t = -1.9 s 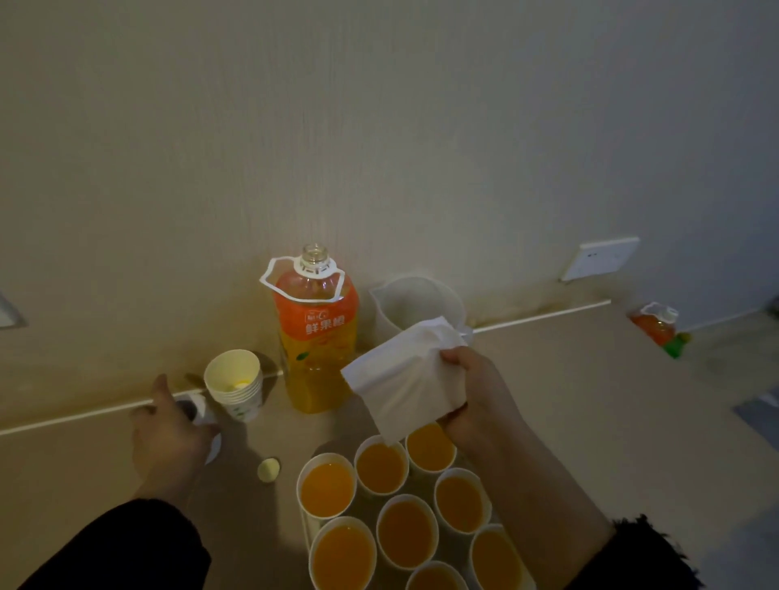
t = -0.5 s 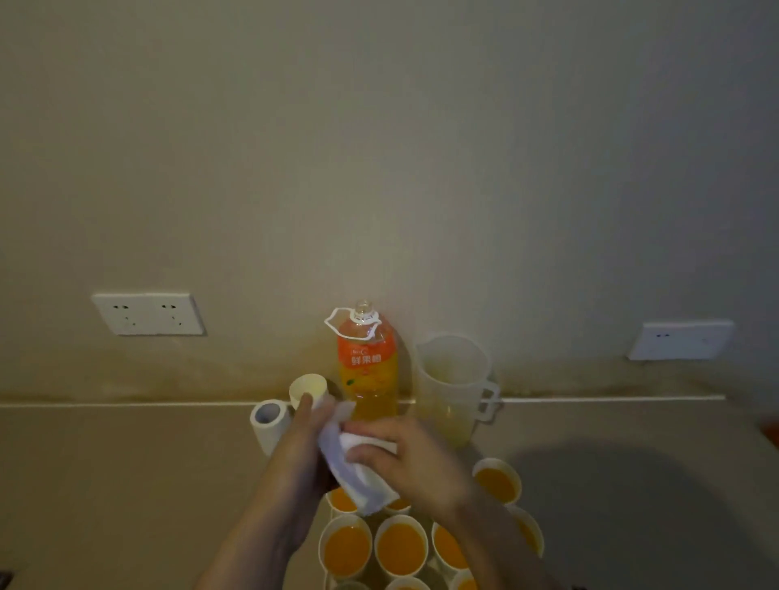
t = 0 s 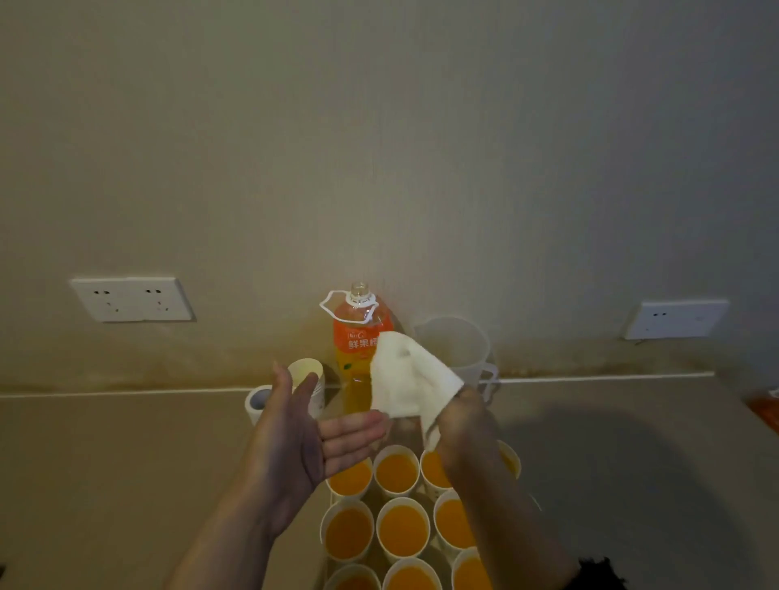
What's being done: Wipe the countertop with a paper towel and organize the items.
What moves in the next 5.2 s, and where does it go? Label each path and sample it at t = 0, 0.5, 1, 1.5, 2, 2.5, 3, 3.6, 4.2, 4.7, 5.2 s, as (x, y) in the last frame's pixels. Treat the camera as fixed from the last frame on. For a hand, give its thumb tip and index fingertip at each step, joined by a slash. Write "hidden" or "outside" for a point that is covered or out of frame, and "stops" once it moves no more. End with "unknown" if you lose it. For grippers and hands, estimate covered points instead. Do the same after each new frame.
white paper towel sheet: (410, 380) (366, 449) (370, 450) (265, 459) (277, 514) (281, 528) stops
white bottle cap: (316, 455) (316, 455) (316, 455) (316, 455) (316, 455) (316, 455) (316, 455) (322, 425) (330, 383) (388, 324) (359, 285)
left hand: (282, 361)/(321, 359) (359, 389)/(341, 353) (365, 415)/(365, 424) (251, 471)/(249, 489) (263, 524)/(250, 530) (316, 451)/(308, 441) (311, 459)/(306, 460) (330, 449)/(325, 444) (348, 382)/(312, 336) (366, 346)/(343, 293) (363, 350)/(368, 303)
right hand: (426, 382)/(409, 375) (361, 417)/(355, 412) (373, 408)/(370, 406) (385, 394)/(375, 401) (392, 400)/(383, 406) (414, 398)/(404, 405) (420, 403)/(411, 408) (434, 408)/(425, 413) (350, 368)/(341, 375) (380, 320)/(382, 318) (358, 288)/(351, 275)

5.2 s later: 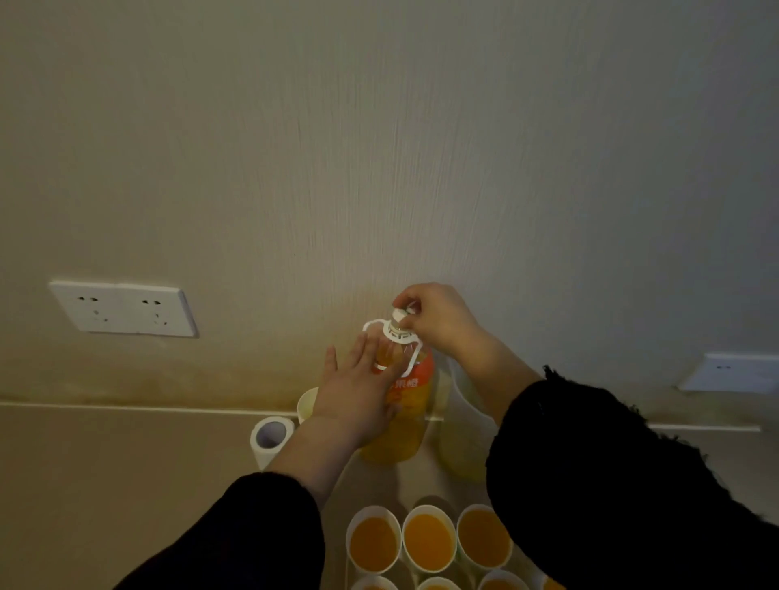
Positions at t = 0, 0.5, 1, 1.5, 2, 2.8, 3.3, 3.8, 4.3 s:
left hand: (404, 397)/(412, 339) (402, 402)/(413, 342) (399, 404)/(413, 342) (398, 403)/(412, 341) (399, 404)/(412, 338) outside/(370, 579) outside outside outside
right hand: (400, 320)/(391, 303) (384, 318)/(409, 311) (386, 319)/(409, 312) (395, 312)/(399, 299) (432, 333)/(429, 330) outside outside outside outside

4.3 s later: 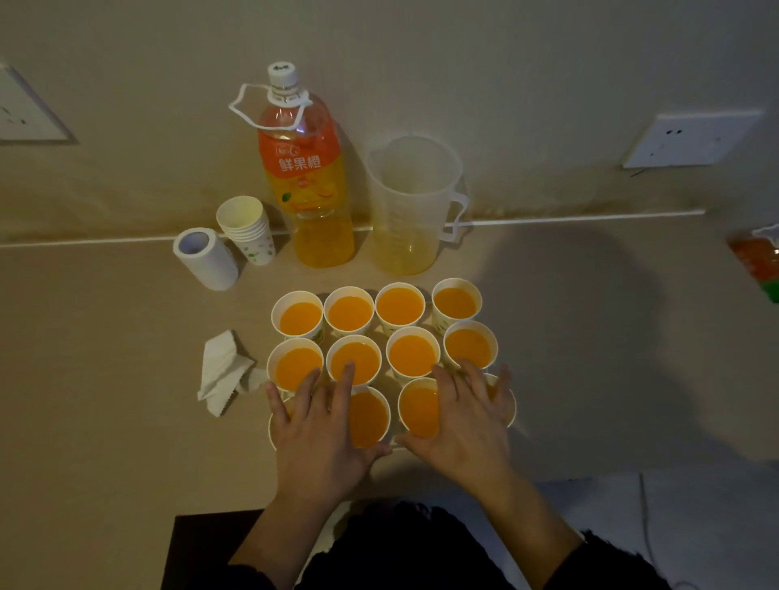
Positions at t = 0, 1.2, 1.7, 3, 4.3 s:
left hand: (396, 456)/(347, 368) (387, 447)/(350, 377) (341, 414)/(328, 380) (304, 338)/(275, 309) (371, 323)/(359, 257)
right hand: (387, 427)/(431, 381) (381, 353)/(425, 310) (342, 359)/(371, 315) (380, 307)/(401, 283) (383, 314)/(393, 279)

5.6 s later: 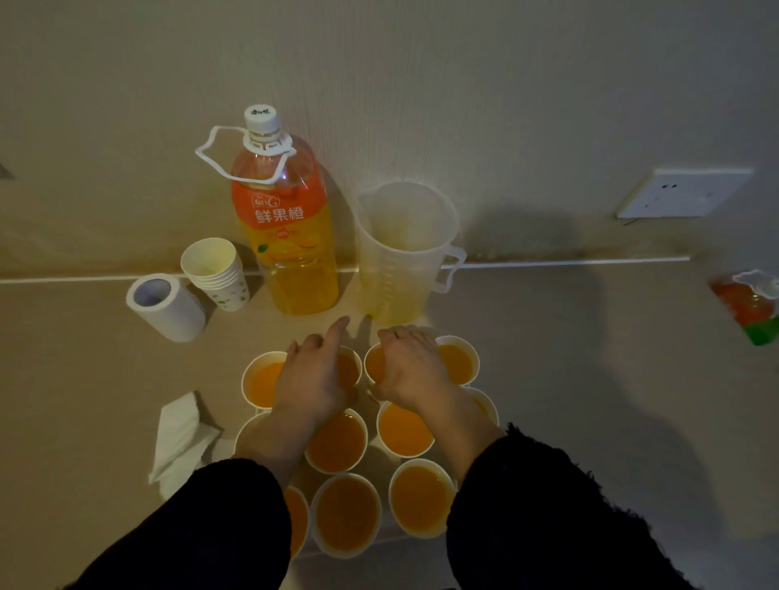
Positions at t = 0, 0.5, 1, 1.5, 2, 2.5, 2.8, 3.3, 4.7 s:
paper cup of orange juice: (480, 409) (480, 409) (480, 409) (480, 409) (480, 409) (480, 409) (465, 415) stops
left hand: (362, 386)/(344, 308) (361, 388)/(340, 312) (383, 383)/(372, 306) (398, 395)/(415, 317) (401, 391)/(410, 314) (387, 329)/(368, 289) (368, 382)/(353, 336) (375, 398)/(358, 353) (350, 394)/(337, 350)
right hand: (373, 379)/(380, 331) (381, 376)/(383, 332) (452, 331)/(445, 291) (430, 379)/(426, 326) (430, 380)/(423, 330) (469, 352)/(485, 323) (429, 433)/(457, 394) (441, 429)/(472, 373) (485, 386)/(505, 362)

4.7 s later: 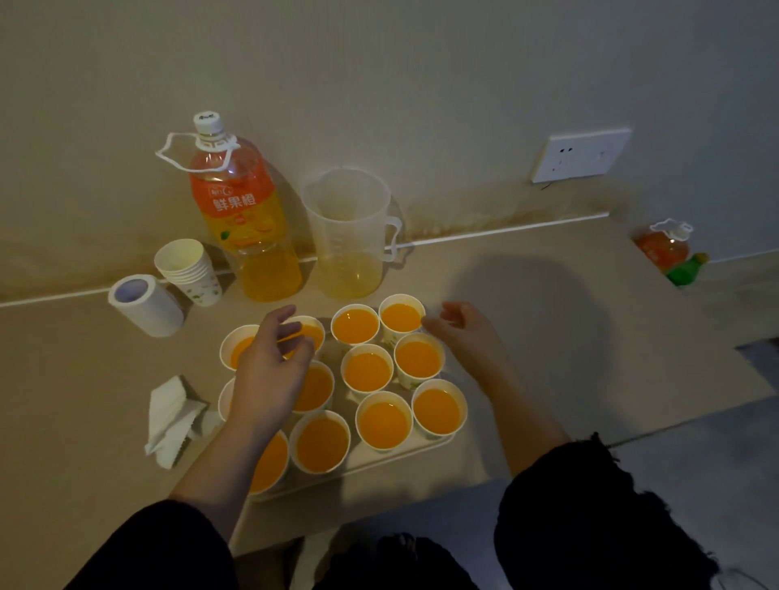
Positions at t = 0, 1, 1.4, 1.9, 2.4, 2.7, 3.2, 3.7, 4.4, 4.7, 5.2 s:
left hand: (308, 333)/(294, 302) (224, 337)/(215, 314) (145, 357)/(159, 347) (176, 404)/(194, 403) (200, 405)/(217, 409) (220, 414)/(236, 419) (249, 425)/(247, 421) (270, 417)/(250, 417) (269, 427)/(252, 435) (259, 431)/(250, 434) (252, 433)/(245, 440)
right hand: (422, 318)/(442, 302) (433, 382)/(460, 354) (395, 344)/(405, 330) (461, 327)/(454, 346) (452, 360)/(446, 376) (446, 381)/(447, 386) (433, 383)/(433, 380) (428, 377)/(433, 379) (427, 379)/(436, 384) (425, 385)/(435, 388) (427, 385)/(437, 393)

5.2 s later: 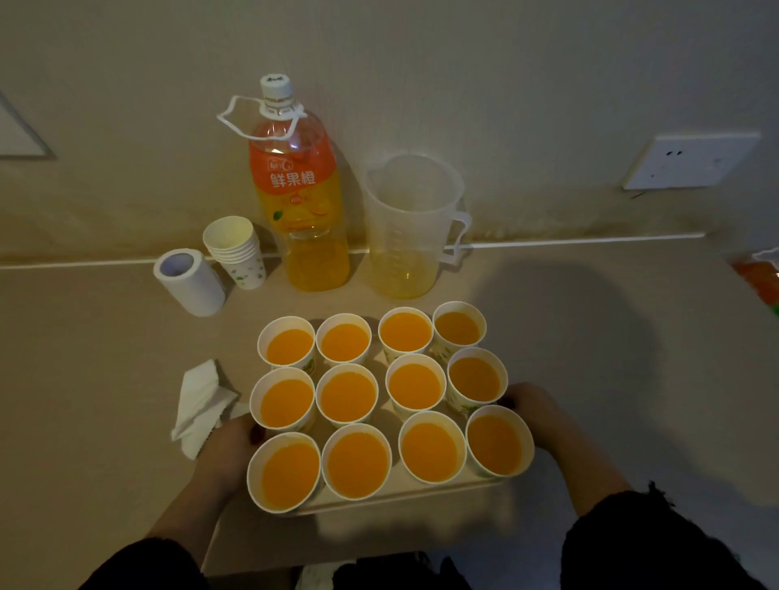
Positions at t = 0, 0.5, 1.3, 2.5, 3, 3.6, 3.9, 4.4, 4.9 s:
paper cup of orange juice: (357, 462) (357, 462) (360, 463) (357, 389) (352, 372) (345, 373) (381, 363) (520, 345) (608, 333)
paper cup of orange juice: (432, 448) (432, 448) (437, 448) (457, 373) (460, 359) (469, 365) (505, 362) (639, 351) (717, 342)
paper cup of orange juice: (416, 383) (416, 383) (419, 381) (433, 298) (436, 279) (448, 276) (482, 270) (601, 259) (676, 256)
paper cup of orange juice: (344, 339) (344, 339) (345, 335) (341, 251) (338, 229) (344, 217) (376, 206) (483, 192) (557, 189)
paper cup of orange juice: (405, 331) (405, 331) (409, 327) (418, 241) (421, 220) (434, 210) (469, 202) (573, 195) (644, 191)
paper cup of orange juice: (459, 325) (459, 325) (464, 320) (486, 233) (494, 216) (514, 208) (552, 203) (655, 199) (725, 198)
paper cup of orange juice: (477, 376) (477, 376) (483, 373) (514, 289) (524, 273) (546, 270) (584, 269) (704, 265) outside
left hand: (282, 434)/(274, 441) (296, 443)/(285, 438) (300, 439)/(291, 428) (276, 372)/(283, 363) (266, 361)/(272, 357) (267, 354)/(272, 352) (297, 339)/(300, 341) (402, 321)/(399, 301) (447, 308)/(465, 290)
right hand: (479, 409)/(489, 420) (479, 411)/(486, 415) (485, 410)/(490, 413) (508, 345)/(510, 344) (515, 333)/(516, 328) (535, 334)/(535, 328) (566, 338)/(563, 330) (657, 334)/(681, 329) (746, 331)/(755, 323)

